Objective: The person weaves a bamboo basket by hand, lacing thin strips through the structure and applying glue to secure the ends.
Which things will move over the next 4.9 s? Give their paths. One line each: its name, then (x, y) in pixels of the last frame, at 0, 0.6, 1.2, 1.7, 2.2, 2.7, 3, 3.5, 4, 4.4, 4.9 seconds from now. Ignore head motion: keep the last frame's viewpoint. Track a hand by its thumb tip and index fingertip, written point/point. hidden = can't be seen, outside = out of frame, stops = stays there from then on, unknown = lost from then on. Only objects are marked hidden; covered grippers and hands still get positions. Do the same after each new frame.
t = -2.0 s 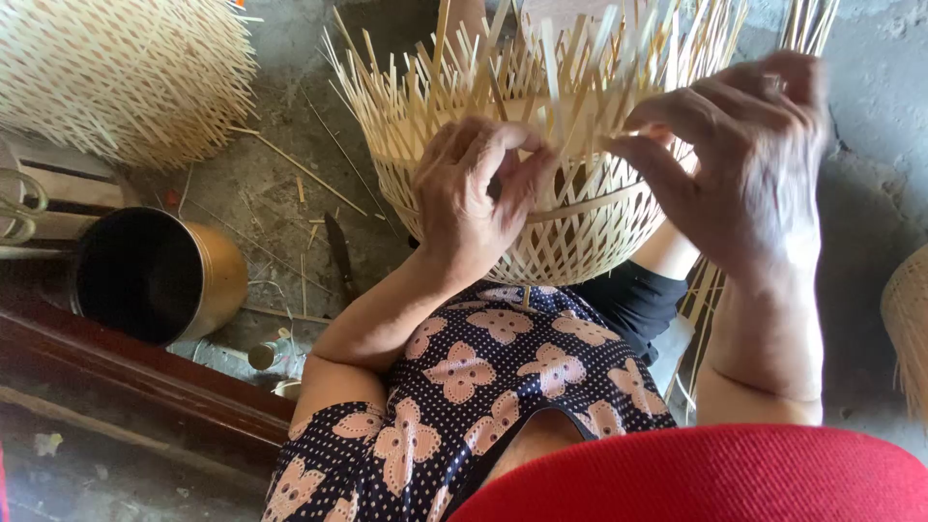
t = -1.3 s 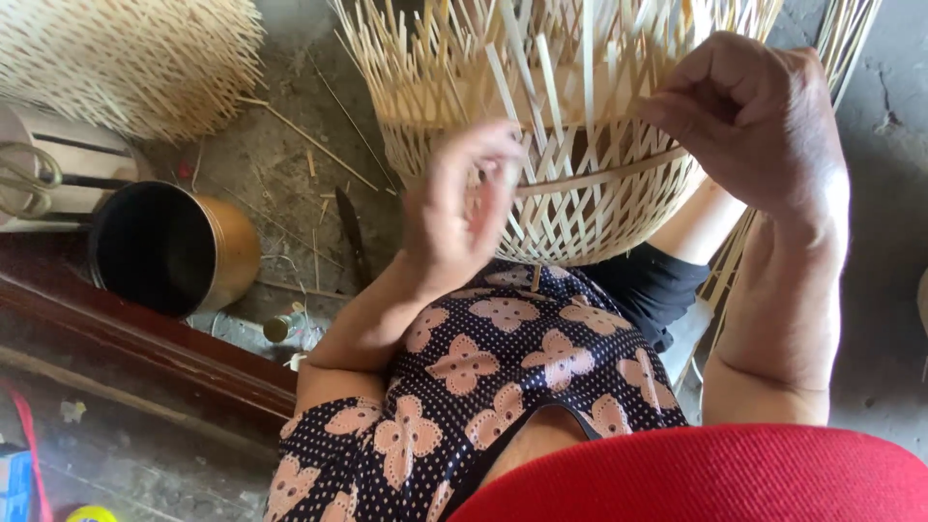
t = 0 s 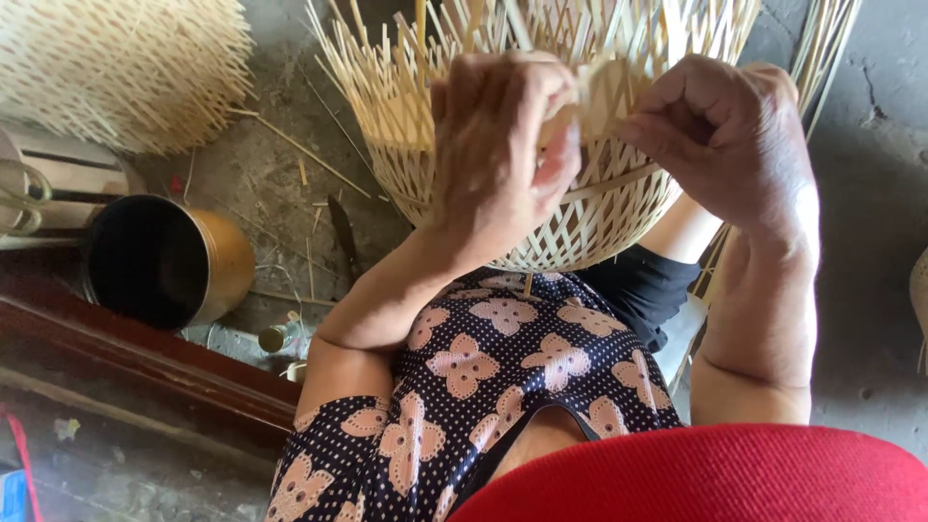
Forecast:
left hand: (572, 104)/(563, 92) (595, 128)/(571, 99) (584, 163)/(594, 129) (606, 205)/(637, 189) (599, 168)/(638, 180) (463, 133)/(477, 130) (396, 134)/(381, 120) (453, 95)/(442, 65) (473, 97)/(465, 88) (457, 123)/(436, 99) (454, 114)/(437, 101)
right hand: (615, 119)/(657, 119) (617, 123)/(659, 120) (621, 120)/(660, 115) (625, 117)/(657, 117) (623, 113)/(663, 110) (616, 117)/(655, 122) (647, 123)/(668, 126) (656, 117)/(679, 121) (666, 118)/(690, 124) (677, 118)/(695, 122) (691, 118)/(712, 121)

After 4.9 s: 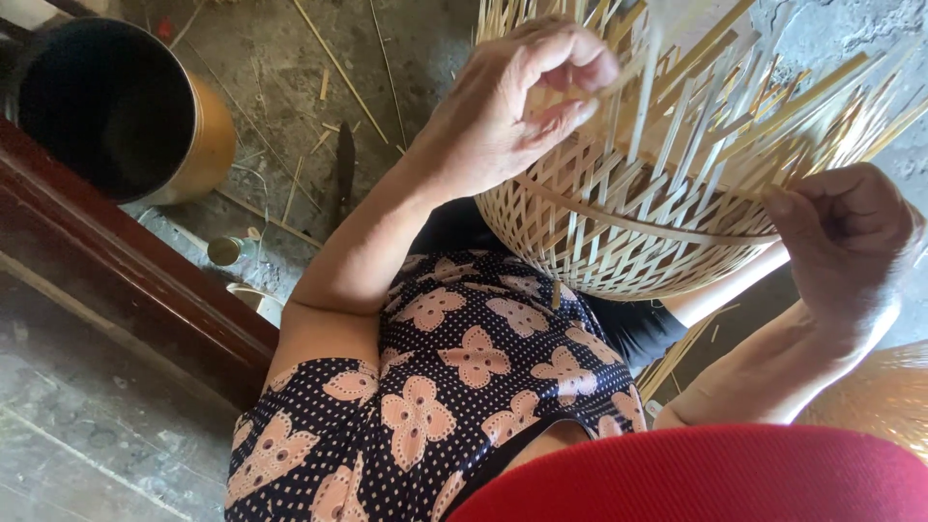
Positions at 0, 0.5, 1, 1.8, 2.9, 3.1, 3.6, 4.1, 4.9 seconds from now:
unfinished woven bamboo basket with wooden disc mold: (660, 130) (654, 130) (657, 131) (664, 136) (677, 136) (682, 139) (667, 141) (646, 153) (636, 151)
left hand: (593, 99)/(597, 79) (620, 113)/(633, 61) (635, 118)/(645, 34) (640, 121)/outside (690, 126)/(692, 56) (679, 149)/(690, 136) (615, 164)/(636, 117) (545, 240)/(560, 165) (550, 209)/(540, 217)
right hand: (775, 194)/(795, 204) (785, 202)/(809, 210) (795, 204)/(823, 213) (781, 190)/(799, 203) (760, 180)/(785, 192) (759, 178)/(785, 191) (768, 178)/(789, 187) (778, 186)/(800, 195) (781, 185)/(798, 185)

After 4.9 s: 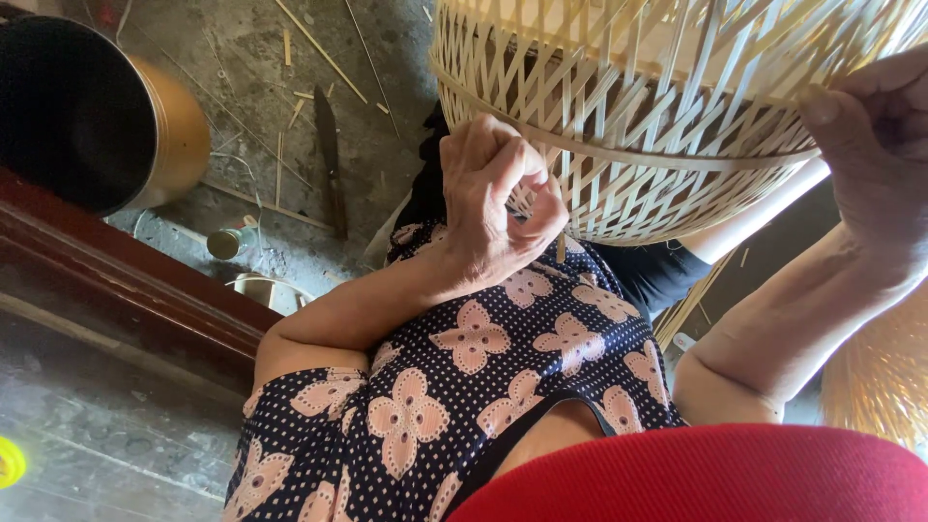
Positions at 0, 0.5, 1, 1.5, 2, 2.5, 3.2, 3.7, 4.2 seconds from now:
unfinished woven bamboo basket with wooden disc mold: (638, 94) (630, 88) (638, 82) (650, 82) (655, 88) (662, 73) (687, 100) (648, 75) (678, 91)
left hand: (542, 176)/(531, 188) (549, 181)/(530, 194) (544, 131)/(516, 152) (538, 122)/(523, 138) (431, 87)/(419, 70) (420, 43)/(467, 24) (466, 46)/(503, 30) (445, 55)/(460, 38) (577, 160)/(533, 67)
right hand: (817, 114)/(838, 112) (808, 108)/(835, 110) (784, 115)/(814, 129) (791, 94)/(815, 105) (823, 144)/(857, 126) outside/(896, 89) (920, 141)/outside (883, 131)/(890, 120) (721, 192)/(763, 195)

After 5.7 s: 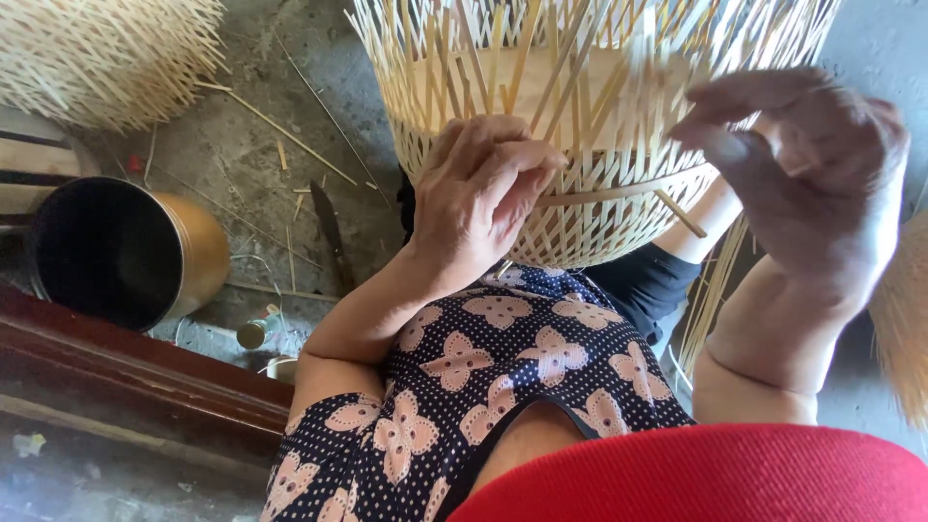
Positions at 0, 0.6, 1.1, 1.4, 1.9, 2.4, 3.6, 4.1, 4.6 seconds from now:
unfinished woven bamboo basket with wooden disc mold: (580, 109) (577, 104) (571, 114) (576, 106) (576, 106) (570, 103) (566, 109) (550, 111) (561, 118)
left hand: (551, 167)/(545, 153) (563, 177)/(554, 171) (561, 169)/(547, 170) (553, 174)/(539, 163) (552, 172)/(543, 161) (551, 170)/(540, 160) (530, 124)/(516, 123) (537, 114)/(511, 114) (523, 101)/(505, 98)
right hand: (686, 135)/(696, 115) (584, 149)/(613, 120) (599, 137)/(621, 115) (590, 132)/(611, 118) (562, 144)/(581, 110) (570, 125)/(584, 123) (631, 131)/(643, 126) (562, 276)/(570, 205) (550, 294)/(553, 210)

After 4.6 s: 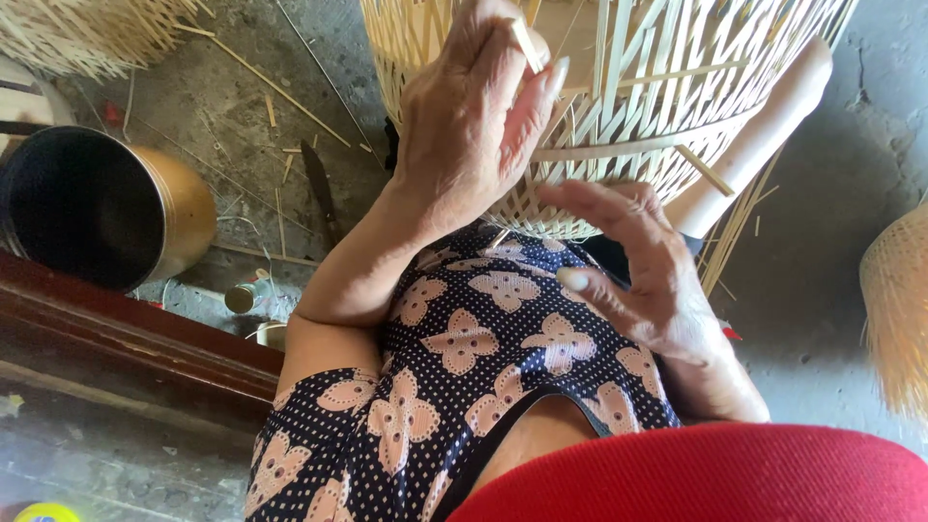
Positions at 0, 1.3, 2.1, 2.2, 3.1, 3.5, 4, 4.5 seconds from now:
unfinished woven bamboo basket with wooden disc mold: (587, 87) (558, 90) (572, 81) (577, 82) (569, 79) (566, 83) (575, 82) (562, 86)
left hand: (546, 64)/(528, 60) (553, 70)/(537, 56) (535, 126)/(516, 126) (544, 148)/(527, 151) (578, 69)/(552, 66) (560, 57)/(538, 64) (520, 144)/(514, 140) (518, 182)/(501, 184)
right hand: (564, 281)/(570, 190) (550, 303)/(590, 177) (713, 139)/(769, 80) (712, 97)/(743, 67) (575, 255)/(602, 170) (574, 258)/(601, 162) (702, 77)/(710, 74) (667, 79)/(687, 68)

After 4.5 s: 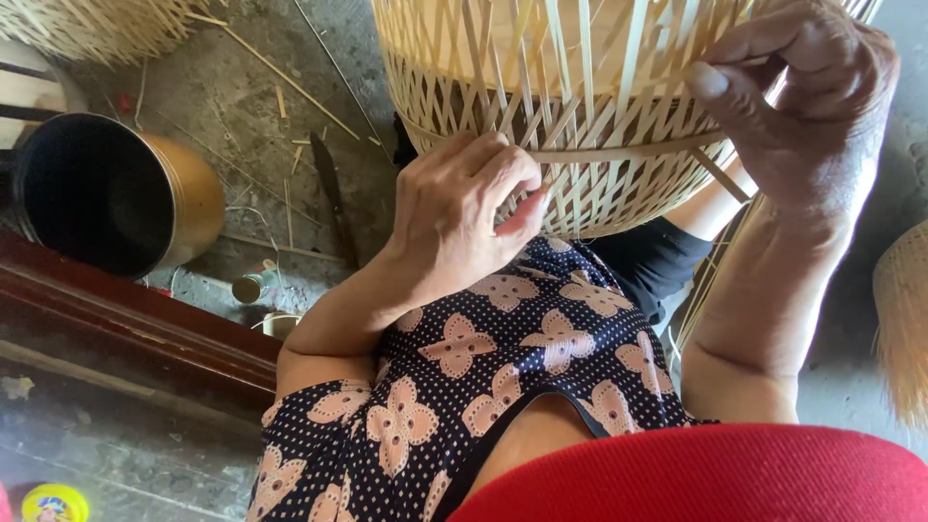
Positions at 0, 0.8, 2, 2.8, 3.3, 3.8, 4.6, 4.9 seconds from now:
unfinished woven bamboo basket with wooden disc mold: (587, 87) (590, 81) (607, 72) (603, 79) (613, 83) (619, 87) (606, 78) (604, 77)
left hand: (536, 184)/(519, 186) (532, 166)/(522, 179) (597, 161)/(565, 92) (610, 139)/(598, 121) (605, 149)/(596, 138) (608, 151)/(601, 140) (597, 137)/(609, 122) (593, 122)/(606, 103)
right hand: (698, 83)/(720, 71) (705, 70)/(731, 73) (686, 103)/(718, 107) (700, 91)/(709, 55) (662, 121)/(685, 109) (656, 135)/(671, 118) (705, 110)/(711, 114) (695, 120)/(711, 119)

